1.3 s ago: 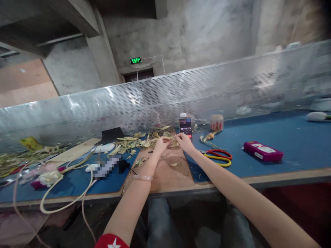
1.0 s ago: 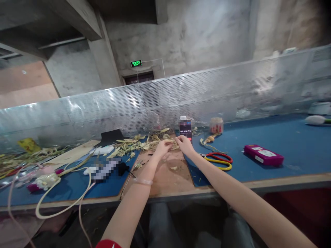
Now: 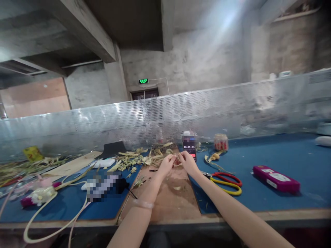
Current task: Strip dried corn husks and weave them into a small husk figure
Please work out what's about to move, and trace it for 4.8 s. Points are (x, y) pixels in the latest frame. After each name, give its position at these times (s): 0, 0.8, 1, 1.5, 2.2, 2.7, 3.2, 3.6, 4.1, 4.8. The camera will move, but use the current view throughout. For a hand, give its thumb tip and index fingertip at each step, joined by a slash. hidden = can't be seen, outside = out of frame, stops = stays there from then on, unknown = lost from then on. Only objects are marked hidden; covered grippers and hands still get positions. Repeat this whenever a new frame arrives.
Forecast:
left hand: (177, 156)/(178, 161) (175, 154)/(174, 160) (175, 154)/(175, 160) (174, 153)/(174, 159) (172, 152)/(173, 158) (171, 151)/(173, 156) (177, 156)/(178, 157) (174, 154)/(175, 151) (174, 156)/(177, 155) (176, 159)/(177, 160)
right hand: (178, 154)/(179, 157) (179, 152)/(179, 155) (179, 152)/(179, 154) (180, 155)/(179, 157) (176, 157)/(173, 157) (176, 156)/(174, 155) (178, 155)/(177, 155) (178, 156)/(176, 154) (181, 156)/(175, 150) (177, 155)/(177, 159)

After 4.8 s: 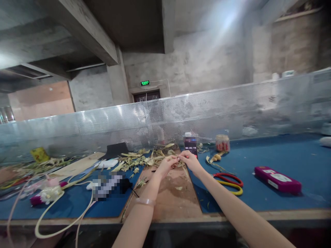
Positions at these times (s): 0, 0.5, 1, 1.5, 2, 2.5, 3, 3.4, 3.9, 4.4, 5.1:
left hand: (178, 160)/(178, 160) (180, 162)/(179, 163) (175, 158)/(174, 159) (176, 159)/(176, 159) (177, 160)/(177, 160) (179, 163)/(179, 162) (181, 165)/(181, 163) (182, 167)/(183, 165) (180, 165)/(181, 166) (176, 156)/(176, 156) (177, 157)/(177, 157)

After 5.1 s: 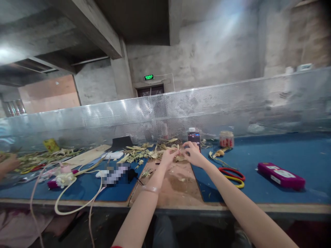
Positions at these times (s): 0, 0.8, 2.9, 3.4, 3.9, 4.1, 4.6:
left hand: (180, 151)/(180, 150) (186, 157)/(187, 156) unknown
right hand: (183, 152)/(185, 157) (185, 149)/(186, 153) (195, 145)/(194, 142) (192, 148)/(190, 148) (191, 149)/(188, 149) stops

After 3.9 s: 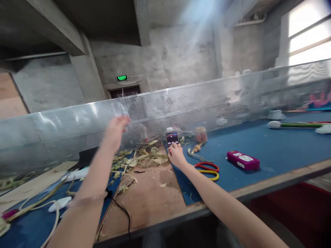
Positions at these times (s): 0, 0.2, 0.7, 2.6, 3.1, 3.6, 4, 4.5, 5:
thin pale corn husk strip: hidden hidden hidden (170, 140) (171, 142) (167, 145) (172, 210) (154, 195) (156, 197)
left hand: (133, 130)/(134, 127) (140, 155)/(141, 155) (144, 158)/(144, 158) unknown
right hand: (170, 151)/(168, 151) (169, 153)/(168, 154) (168, 152)/(166, 153) (166, 143)/(163, 150) (167, 143)/(164, 149) (164, 155)/(162, 168) (165, 217)/outside (173, 213)/(171, 230) (182, 213)/(176, 209)

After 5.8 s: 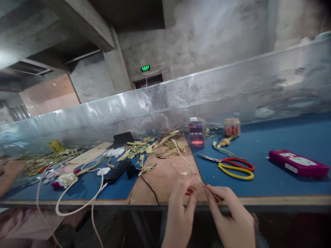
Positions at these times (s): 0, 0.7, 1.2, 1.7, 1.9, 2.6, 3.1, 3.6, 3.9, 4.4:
long wide greenish corn husk: (218, 149) (218, 149) (218, 149) (209, 141) (184, 166) (182, 195) (188, 210) (184, 211) (186, 217) (194, 224)
thin pale corn husk strip: (191, 169) (188, 170) (166, 157) (166, 157) hidden hidden hidden hidden hidden hidden
left hand: (192, 191)/(192, 179) (197, 196)/(200, 196) (175, 169)/(171, 159) (182, 178)/(181, 170) (179, 174)/(172, 164) (181, 183)/(186, 190) (181, 188)/(184, 197) (180, 188)/(183, 193) (184, 191)/(187, 192) (201, 207)/(199, 210)
right hand: (209, 196)/(206, 192) (207, 198)/(203, 200) (226, 149)/(226, 147) (223, 150)/(223, 153) (211, 184)/(211, 188) (198, 199)/(195, 194) (191, 197)/(187, 197) (187, 205)/(185, 188) (191, 206)/(187, 195) (209, 196)/(207, 208)

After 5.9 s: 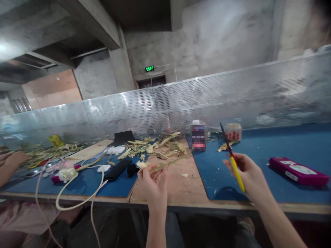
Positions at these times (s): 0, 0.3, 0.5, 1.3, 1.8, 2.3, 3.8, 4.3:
scissors with red and yellow handles: hidden (226, 186) (223, 196) (217, 208) (215, 211) (217, 214) hidden hidden
long wide greenish corn husk: (158, 166) (158, 168) (154, 165) (149, 161) (147, 160) (156, 164) (154, 165) (154, 161)
left hand: (166, 167)/(157, 165) (164, 165)/(154, 164) (163, 163)/(149, 161) (152, 157)/(136, 154) (152, 157)/(136, 153) (165, 163)/(148, 155) (164, 165)/(143, 156) (164, 162)/(144, 152)

